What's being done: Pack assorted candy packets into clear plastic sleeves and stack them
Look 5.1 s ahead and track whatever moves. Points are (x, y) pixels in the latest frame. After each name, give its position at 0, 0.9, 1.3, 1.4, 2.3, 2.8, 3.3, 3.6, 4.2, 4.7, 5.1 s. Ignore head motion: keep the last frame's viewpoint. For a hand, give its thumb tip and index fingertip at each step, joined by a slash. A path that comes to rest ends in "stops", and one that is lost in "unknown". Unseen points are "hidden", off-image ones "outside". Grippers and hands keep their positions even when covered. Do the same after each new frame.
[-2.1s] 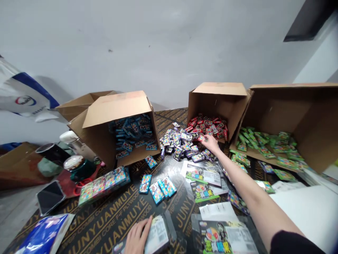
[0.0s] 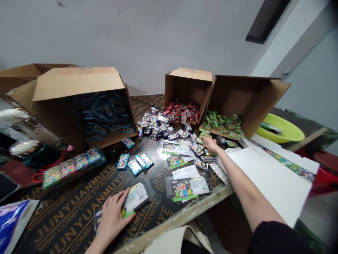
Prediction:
clear sleeve with green printed card: (128, 202) (131, 202) (132, 198) (131, 180) (149, 201) (152, 203) stops
green candy packet: (204, 139) (146, 189) (140, 189) (131, 172) hidden hidden hidden hidden hidden hidden hidden
left hand: (130, 211)/(128, 190) (134, 216)/(128, 189) (129, 215)/(118, 187) (131, 204)/(114, 184) (128, 188)/(128, 182) (138, 187)/(137, 186) (141, 191)/(142, 191) (140, 190)/(148, 186) (139, 191)/(147, 185) stops
right hand: (203, 143)/(201, 137) (149, 200)/(142, 178) (144, 199)/(143, 170) (143, 180)/(149, 160) (143, 176)/(143, 171) (148, 180)/(146, 181) (165, 170)/(160, 171) (179, 172)/(177, 170) (175, 176)/(175, 176) stops

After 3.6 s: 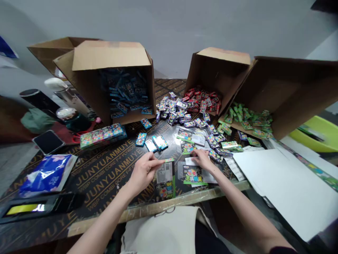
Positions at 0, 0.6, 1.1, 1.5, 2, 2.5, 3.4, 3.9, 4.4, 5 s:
clear sleeve with green printed card: (165, 180) (166, 180) (165, 179) (164, 178) (162, 178) (160, 183) (146, 183) (140, 185) (149, 178) (143, 194)
left hand: (159, 164)/(166, 162) (158, 165)/(166, 161) (158, 164)/(165, 160) (157, 165)/(164, 160) (156, 163)/(161, 159) (156, 165)/(158, 166) (138, 169)/(135, 161) (161, 187)/(161, 176) (146, 167)/(146, 162) (147, 172)/(150, 169)
right hand: (193, 158)/(191, 155) (189, 161)/(188, 160) (189, 161)/(188, 160) (189, 160)/(188, 160) (189, 161)/(188, 164) (162, 158)/(166, 159) (192, 155)/(192, 155) (193, 160)/(192, 161) (192, 156)/(192, 157) (147, 167)/(154, 166)

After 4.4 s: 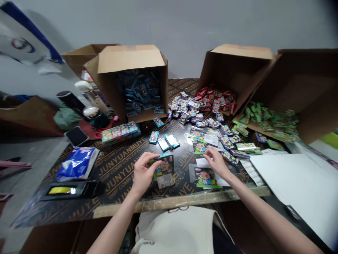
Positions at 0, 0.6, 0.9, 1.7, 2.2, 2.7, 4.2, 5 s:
clear sleeve with green printed card: (165, 171) (163, 183) (164, 182) (116, 126) stops
clear sleeve with green printed card: (203, 137) (203, 137) (203, 137) (202, 137) (202, 136) (161, 164) (165, 172) (160, 170)
left hand: (160, 161)/(161, 157) (162, 167)/(165, 164) (166, 166)/(163, 163) (125, 130)/(126, 120) (135, 129)/(129, 119) (161, 155)/(170, 152) (163, 167)/(161, 179) (157, 168)/(172, 169)
right hand: (204, 154)/(205, 156) (163, 161)/(169, 160) (162, 162)/(168, 161) (199, 142)/(198, 136) (205, 140)/(200, 135) (168, 156)/(165, 146) (168, 153)/(168, 147) (172, 148)/(171, 146)

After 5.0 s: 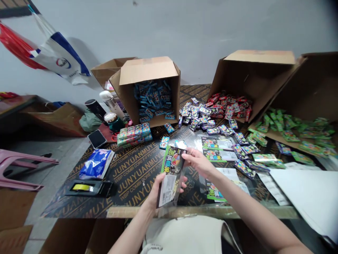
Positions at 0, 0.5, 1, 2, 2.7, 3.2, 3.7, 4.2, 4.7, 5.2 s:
clear sleeve with green printed card: (171, 176) (171, 182) (172, 180) (182, 180) (185, 183) (186, 186) (187, 185) (167, 173) (157, 184) (161, 175)
blue candy packet: (182, 145) (182, 145) (182, 145) (182, 145) (182, 145) (182, 145) (182, 145) (182, 145) (188, 150) (186, 171)
left hand: (169, 174)/(183, 177) (174, 184)/(181, 173) (172, 174)/(176, 176) (174, 161)/(178, 160) (178, 169)/(181, 167) (182, 173)/(182, 173) (182, 177)/(182, 177) (148, 163)/(147, 163) (165, 197)/(172, 173) (177, 183)/(175, 156)
right hand: (184, 156)/(183, 153) (182, 168)/(182, 166) (181, 161)/(179, 154) (191, 158)/(187, 159) (194, 168)/(191, 164) (192, 172)/(190, 173) (192, 175)/(188, 174) (187, 176)/(184, 161) (190, 157)/(185, 144) (189, 182)/(181, 159)

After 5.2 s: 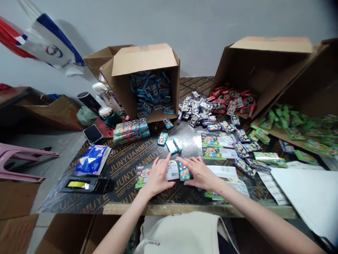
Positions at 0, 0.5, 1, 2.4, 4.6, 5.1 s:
left hand: (174, 182)/(172, 154) (175, 182)/(176, 155) (171, 183)/(172, 157) (179, 169)/(175, 170) unknown
right hand: (186, 181)/(178, 158) (186, 184)/(180, 156) (191, 125)/(195, 116) (183, 184)/(184, 153) (234, 121)/(244, 114) (225, 106)/(232, 99)

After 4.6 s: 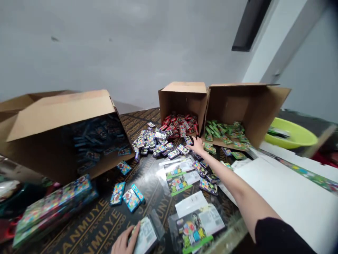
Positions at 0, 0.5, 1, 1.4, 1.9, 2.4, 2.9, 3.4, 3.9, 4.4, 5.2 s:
clear sleeve with green printed card: (142, 238) (142, 238) (142, 238) (142, 238) (142, 238) (142, 238) (141, 238) (134, 243) (128, 250) outside outside
red candy packet: hidden hidden (181, 137) (146, 208) outside outside (156, 226) (150, 236) hidden hidden hidden
red candy packet: hidden hidden (177, 144) (156, 190) stops
green candy packet: hidden hidden hidden hidden hidden hidden hidden hidden hidden (217, 166) (152, 227)
right hand: (188, 145)/(192, 137) (178, 132)/(181, 125) (174, 137)/(178, 134) (152, 202)/(152, 194) outside/(127, 244) outside/(140, 223) (160, 247)/(155, 214) outside/(155, 212) (206, 188)/(201, 172) (224, 172)/(218, 163) (157, 243)/(150, 214)

